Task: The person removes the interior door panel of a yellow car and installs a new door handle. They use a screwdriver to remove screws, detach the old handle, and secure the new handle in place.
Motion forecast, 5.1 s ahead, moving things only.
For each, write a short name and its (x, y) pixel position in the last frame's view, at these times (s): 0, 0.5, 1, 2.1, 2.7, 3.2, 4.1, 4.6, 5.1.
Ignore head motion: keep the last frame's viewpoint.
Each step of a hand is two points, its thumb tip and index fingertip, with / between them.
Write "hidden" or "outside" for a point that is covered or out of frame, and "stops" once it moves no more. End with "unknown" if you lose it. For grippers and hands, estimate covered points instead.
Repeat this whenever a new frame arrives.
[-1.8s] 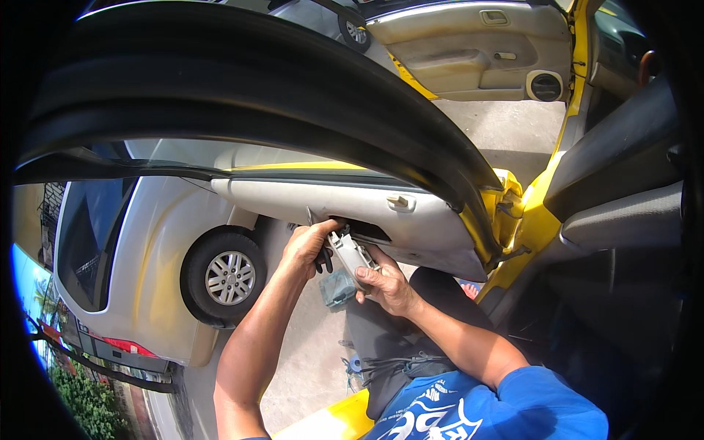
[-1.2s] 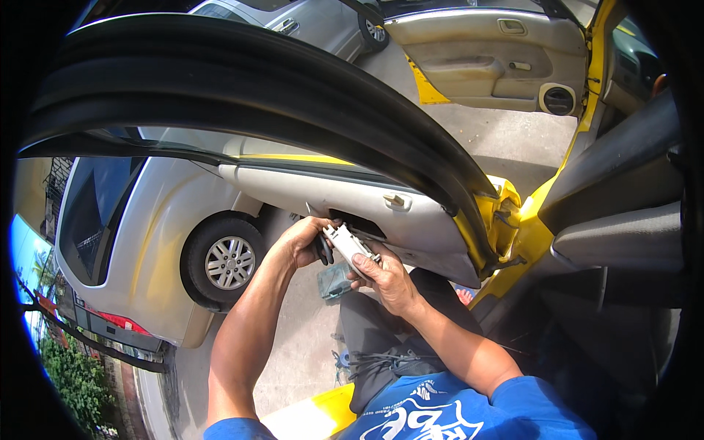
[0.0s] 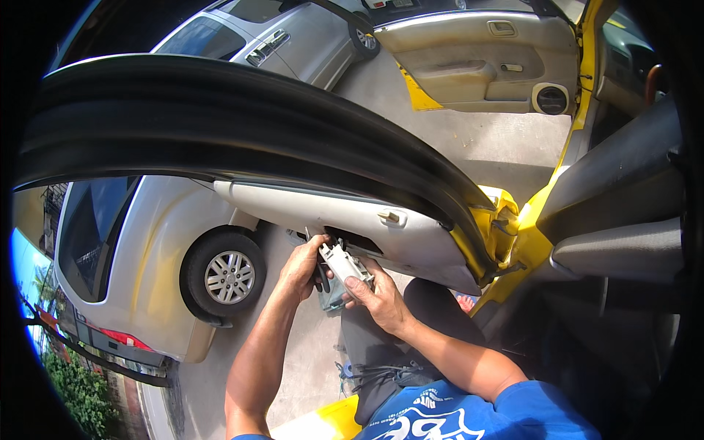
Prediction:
gray interior door handle: (345, 266) (338, 269) (351, 274) (364, 262) (373, 265) (368, 266) (371, 267) (361, 267) (399, 319)
black screwdriver with red accent: (322, 277) hidden hidden hidden hidden (326, 260) (339, 252) (334, 243) (349, 313)
left hand: (327, 234)/(335, 248) (329, 246)/(335, 262) (353, 264)/(351, 255) (330, 244)/(351, 247) (384, 375)/(398, 354) (327, 263)/(325, 278) (337, 254)/(338, 267) (330, 247)/(336, 266) (358, 313)/(369, 315)
right hand: (347, 280)/(349, 255) (359, 257)/(362, 239) (361, 260)/(362, 243) (387, 276)/(371, 242) (392, 287)/(374, 259) (388, 286)/(372, 257) (388, 288)/(372, 257) (385, 289)/(354, 255) (409, 310)/(404, 295)

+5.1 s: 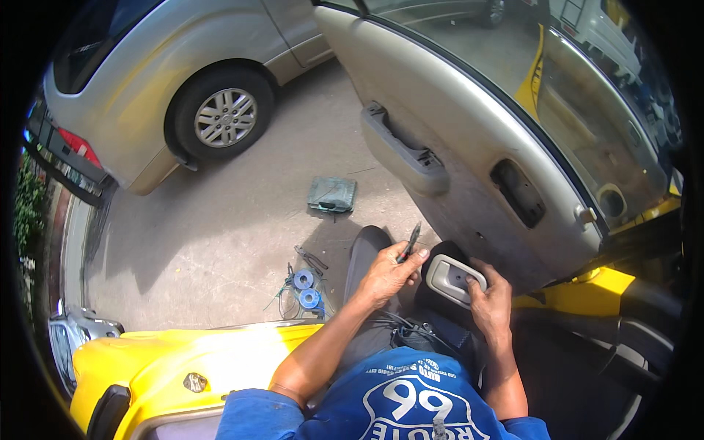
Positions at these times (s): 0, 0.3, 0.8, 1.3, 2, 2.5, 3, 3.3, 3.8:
gray interior door handle: (454, 280) (376, 271) (361, 269) (369, 281) (377, 279) (390, 294) (438, 289) (449, 293) (448, 302)
black screwdriver with red accent: (409, 244) (358, 245) hidden hidden hidden hidden (422, 249) (433, 270) (427, 281)
white cigarette: hidden (427, 371) (427, 371) (319, 215) (352, 237) hidden hidden hidden hidden
left hand: (428, 252)/(424, 257) (369, 264)/(375, 259) (347, 266)/(353, 263) (370, 278)/(367, 270) (384, 278)/(380, 264) (379, 286)/(381, 283) (435, 282)/(426, 272) (437, 320)/(443, 259) (421, 293)/(435, 268)
right hand: (472, 278)/(472, 260) (396, 271)/(397, 239) (244, 431)/(207, 426) (231, 237)/(233, 236) (262, 300)/(259, 285) outside (489, 352)/(529, 297) (455, 305)/(467, 269) (462, 311)/(469, 285)

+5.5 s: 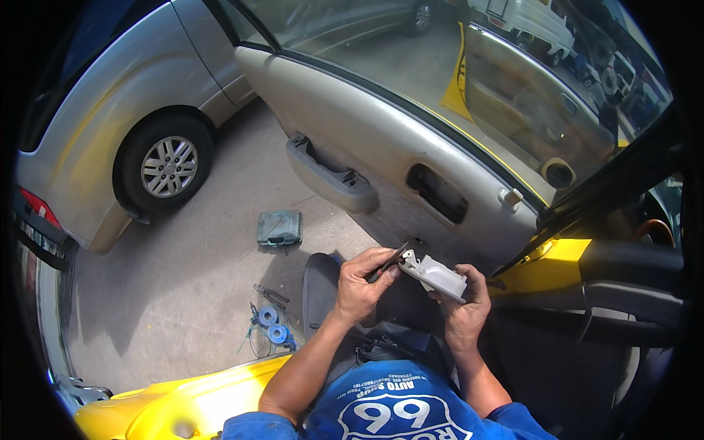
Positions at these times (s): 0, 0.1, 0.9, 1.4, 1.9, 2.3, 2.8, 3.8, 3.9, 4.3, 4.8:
gray interior door handle: (433, 276) (434, 276) (439, 271) (436, 277) (432, 281) (427, 288) (427, 284) (445, 226) (444, 228) (447, 228) (417, 250)
black screwdriver with red accent: (387, 263) (387, 263) (392, 194) (389, 186) (389, 188) (389, 189) (389, 191) (398, 201) (399, 205) (398, 213) (396, 216)
left hand: (399, 272)/(401, 253) (400, 269)/(402, 250) (399, 193)/(378, 212) (393, 190)/(374, 209) (405, 180)/(382, 196) (405, 171)/(381, 185) (401, 173)/(381, 196) (404, 216)/(399, 207) (404, 217)/(401, 208) (404, 225)/(407, 205) (402, 227)/(407, 207)
right hand: (435, 290)/(454, 269) (437, 288)/(455, 268) (442, 282)/(458, 263) (440, 288)/(455, 269) (434, 293)/(451, 269) (432, 299)/(448, 276) (430, 296)/(447, 271) (443, 242)/(471, 222) (447, 244)/(471, 218) (444, 244)/(471, 221) (405, 271)/(441, 251)

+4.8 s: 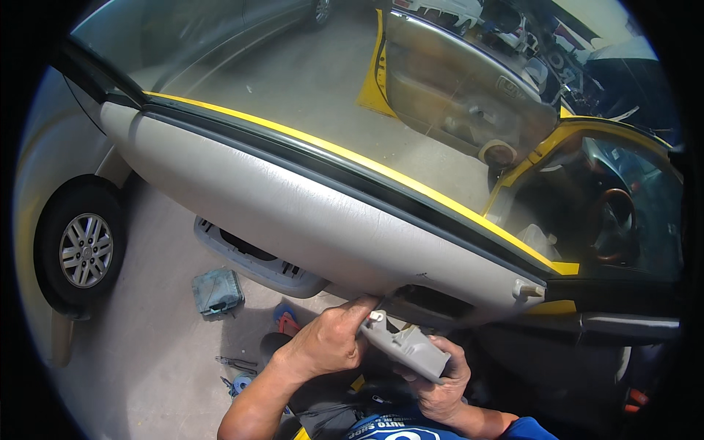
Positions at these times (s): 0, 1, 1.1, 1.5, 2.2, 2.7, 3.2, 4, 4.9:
gray interior door handle: (407, 348) (417, 330) (419, 330) (423, 327) (439, 329) (456, 334) (452, 353) (451, 403) (484, 416)
black screwdriver with red accent: (370, 316) (357, 305) (356, 305) (356, 311) (370, 313) (378, 314) (363, 330) (360, 307) (345, 287)
left hand: (381, 327)/(380, 300) (349, 320)/(358, 311) (349, 321)/(360, 311) (349, 323)/(368, 294) (363, 324)/(375, 301) (350, 332)/(380, 303) (356, 343)/(355, 332) (378, 297)/(361, 314) (361, 259)/(330, 268)
right hand: (402, 376)/(434, 340) (420, 354)/(441, 322) (420, 353)/(442, 320) (422, 353)/(443, 320) (447, 351)/(455, 317) (472, 353)/(477, 316) (464, 370)/(483, 331) (460, 402)/(475, 385) (485, 412)/(503, 392)

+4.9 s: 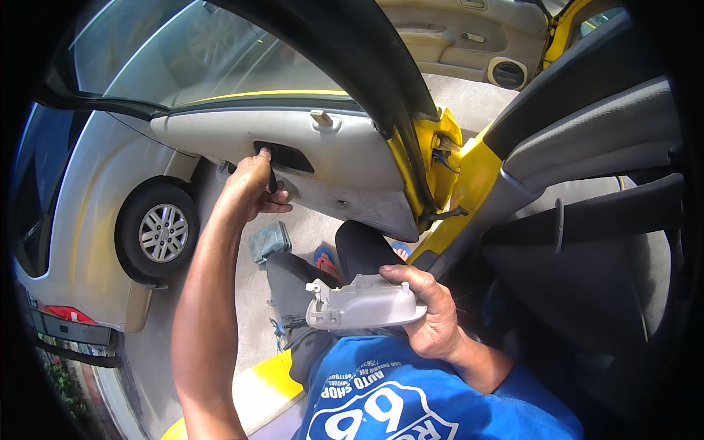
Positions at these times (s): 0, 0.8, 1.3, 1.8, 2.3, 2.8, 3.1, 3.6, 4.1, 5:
gray interior door handle: (365, 305) (359, 284) (349, 267) (327, 231) (323, 237) (309, 193) (327, 190) (348, 217) (335, 233) (344, 237)
black screwdriver with red accent: (271, 176) (276, 174) (267, 173) (265, 165) (265, 165) (283, 174) (295, 177) (286, 173) (283, 188) (265, 174)
left hand: (265, 149)/(266, 167) (274, 162)/(273, 177) (275, 168)/(265, 181) (280, 175)/(276, 184) (284, 176)/(278, 185) (292, 191)/(296, 192) (300, 190)/(307, 189) (292, 193)/(292, 198) (283, 174)/(291, 185) (272, 180)/(270, 200)
right hand: (384, 309)/(384, 272) (380, 291)/(378, 254) (378, 274)/(361, 235) (353, 243)/(340, 206) (347, 249)/(332, 213) (328, 208)/(324, 175) (350, 207)/(334, 171) (368, 222)/(358, 191) (360, 240)/(344, 209) (368, 244)/(354, 212)

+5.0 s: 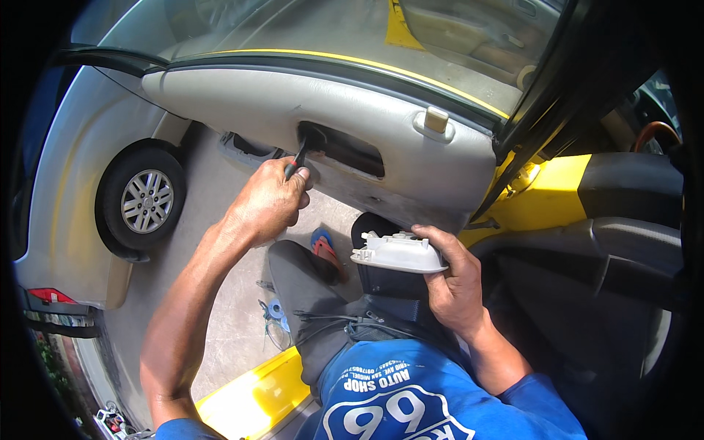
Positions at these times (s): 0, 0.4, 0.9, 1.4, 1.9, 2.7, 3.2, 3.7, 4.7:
gray interior door handle: (398, 253) (363, 198) (364, 194) (356, 190) (376, 200) (399, 205) (406, 215) (406, 215) (388, 217)
black screwdriver with red accent: (297, 161) (314, 171) (330, 184) (333, 191) (334, 195) (352, 202) (356, 212) (354, 211) (342, 199)
left hand: (306, 170)/(300, 194) (322, 178)/(318, 191) (330, 194)/(332, 184) (337, 200)/(336, 181) (339, 203)/(335, 187) (354, 211)/(351, 187) (358, 224)/(356, 188) (355, 223)/(358, 189) (346, 203)/(347, 185)
right hand: (422, 262)/(416, 228) (382, 222)/(392, 184) (392, 220)/(383, 176) (366, 218)/(378, 165) (376, 221)/(410, 189) (378, 229)/(427, 210) (379, 235)/(435, 220) (378, 236)/(439, 222) (355, 255)/(411, 229)

